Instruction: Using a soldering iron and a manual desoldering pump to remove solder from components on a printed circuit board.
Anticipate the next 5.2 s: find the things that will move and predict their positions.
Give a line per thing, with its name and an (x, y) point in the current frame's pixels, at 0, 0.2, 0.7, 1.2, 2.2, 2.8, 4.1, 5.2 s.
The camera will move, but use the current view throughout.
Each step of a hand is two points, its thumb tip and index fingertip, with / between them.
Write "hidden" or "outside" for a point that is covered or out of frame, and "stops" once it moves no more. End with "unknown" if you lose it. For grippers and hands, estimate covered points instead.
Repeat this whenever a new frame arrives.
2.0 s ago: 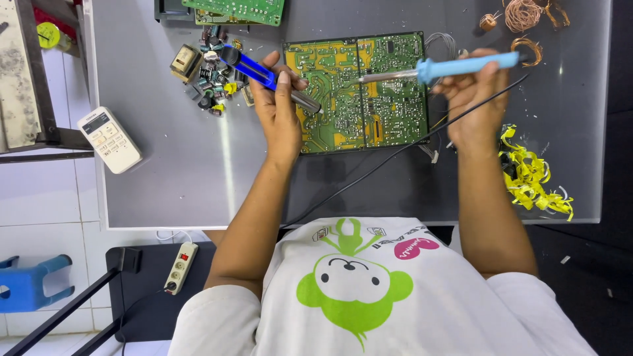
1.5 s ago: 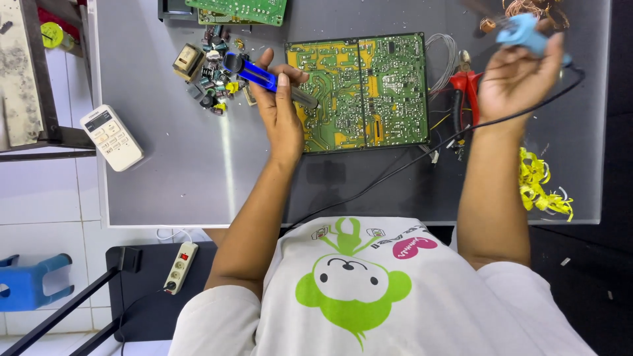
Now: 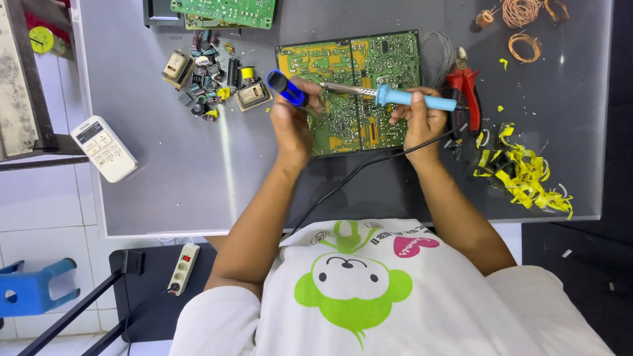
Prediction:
light blue soldering iron: (388, 95) (388, 94) (393, 93) (393, 94) (393, 93) (392, 92) (399, 103) (396, 103)
blue and silver desoldering pump: (295, 96) (271, 101) (267, 97) (281, 84) (295, 92) (265, 98) (305, 100) (265, 100)
left hand: (278, 104)/(317, 88) (240, 98)/(294, 110) (248, 80)/(281, 83) (282, 77)/(280, 54) (291, 99)/(312, 80) (254, 88)/(266, 73) (320, 100)/(312, 72) (250, 87)/(273, 82)
right hand: (418, 92)/(409, 90) (419, 92)/(409, 90) (426, 91)/(415, 90) (425, 92)/(416, 92) (425, 90)/(415, 89) (421, 89)/(413, 91) (442, 94)/(419, 99) (434, 92)/(416, 94)

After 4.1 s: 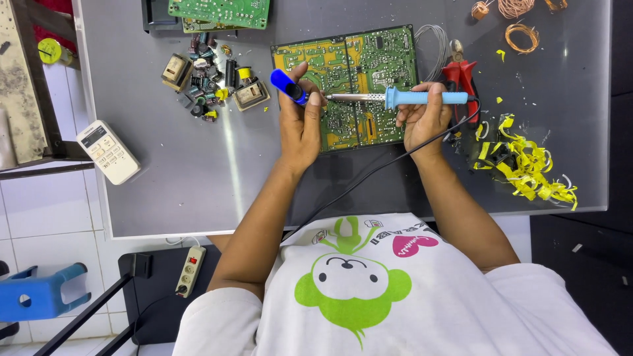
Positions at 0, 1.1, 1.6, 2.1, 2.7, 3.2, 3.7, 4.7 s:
light blue soldering iron: (396, 97) (393, 97) (392, 97) (390, 97) (388, 96) (400, 91) (554, 34) (411, 76)
blue and silver desoldering pump: (300, 96) (260, 98) (280, 93) (320, 102) (308, 101) (265, 109) (254, 96) (269, 68)
left hand: (314, 95)/(306, 67) (246, 85)/(268, 79) (265, 87)/(287, 71) (330, 102)/(327, 79) (323, 102)/(313, 72) (223, 108)/(285, 110) (242, 87)/(261, 76) (271, 65)/(269, 45)
right hand: (438, 86)/(416, 92) (430, 85)/(413, 87) (408, 88)/(407, 86) (395, 95)/(406, 84) (391, 98)/(400, 85) (425, 83)/(412, 84) (589, 31)/(541, 44) (445, 60)/(421, 73)

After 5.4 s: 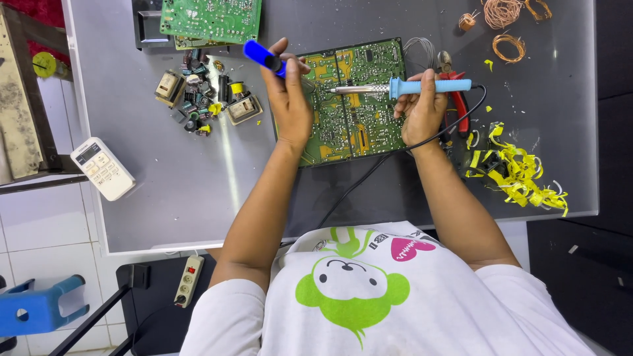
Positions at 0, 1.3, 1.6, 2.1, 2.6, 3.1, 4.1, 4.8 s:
blue and silver desoldering pump: (280, 68) (239, 90) (261, 72) (275, 66) (281, 72) (239, 104) (269, 72) (299, 68)
left hand: (290, 63)/(286, 43) (226, 86)/(240, 66) (252, 67)/(261, 48) (283, 62)/(280, 43) (295, 72)/(292, 52) (211, 92)/(248, 87) (272, 69)/(265, 46) (308, 70)/(303, 43)
right hand: (431, 73)/(410, 84) (431, 73)/(410, 82) (431, 74)/(410, 83) (431, 74)/(411, 84) (428, 74)/(410, 84) (430, 76)/(410, 84) (418, 76)/(406, 84) (419, 76)/(407, 84)

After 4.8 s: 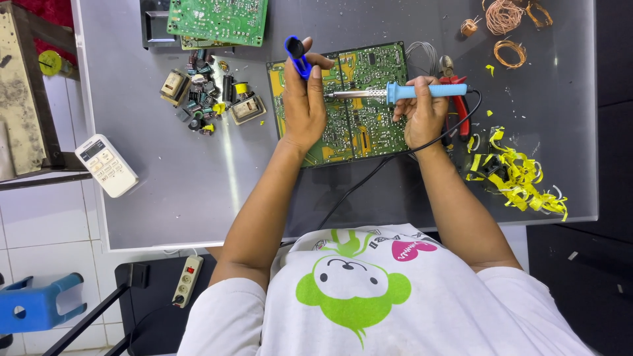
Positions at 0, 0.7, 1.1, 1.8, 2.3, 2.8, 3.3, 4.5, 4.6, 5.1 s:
blue and silver desoldering pump: (304, 68) (255, 96) (256, 93) (279, 77) (307, 87) (249, 106) (253, 98) (289, 70) (273, 77) (241, 100)
left hand: (313, 70)/(308, 44) (239, 79)/(260, 58) (247, 85)/(246, 58) (281, 74)/(269, 48) (314, 84)/(305, 55) (216, 97)/(268, 109) (239, 84)/(245, 66) (301, 68)/(294, 44) (271, 72)/(279, 55) (216, 84)/(245, 79)

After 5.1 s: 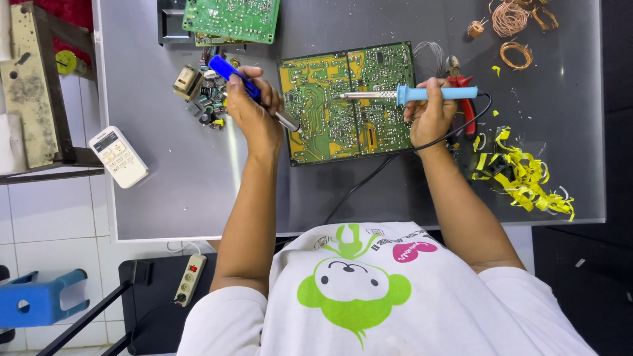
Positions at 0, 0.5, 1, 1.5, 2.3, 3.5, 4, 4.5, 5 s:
light blue soldering iron: (407, 95) (411, 96) (411, 95) (410, 94) (392, 97) (383, 102) stops
blue and silver desoldering pump: (254, 93) (279, 77) (302, 68) (333, 67) (241, 96) (266, 79) (271, 87) (247, 110) (243, 104)
left hand: (231, 77)/(258, 73) (270, 68)/(276, 51) (300, 61)/(303, 43) (343, 71)/(334, 37) (221, 82)/(246, 71) (267, 74)/(262, 56) (279, 83)/(270, 63) (205, 109)/(260, 110) (229, 93)/(227, 69)
right hand: (435, 79)/(421, 86) (438, 83)/(427, 93) (438, 83)/(426, 91) (438, 81)/(426, 90) (417, 84)/(406, 89) (404, 89)/(398, 96) stops

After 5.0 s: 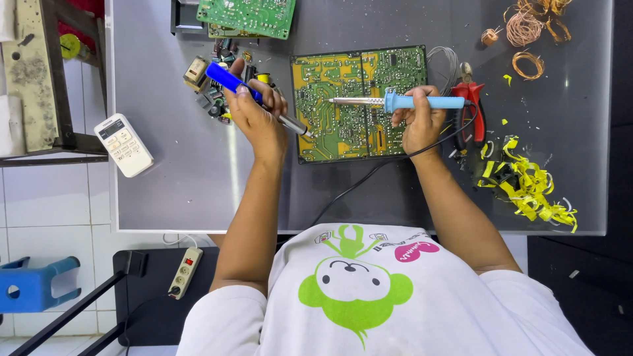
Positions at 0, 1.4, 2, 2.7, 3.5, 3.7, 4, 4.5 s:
blue and silver desoldering pump: (257, 98) (286, 77) (253, 92) (285, 66) (278, 74) (254, 85) (247, 81) (276, 62)
left hand: (244, 87)/(243, 62) (296, 75)/(282, 48) (233, 74)/(249, 59) (275, 59)/(277, 38) (279, 68)/(280, 49) (212, 81)/(268, 82) (228, 67)/(238, 49) (263, 55)/(268, 36)

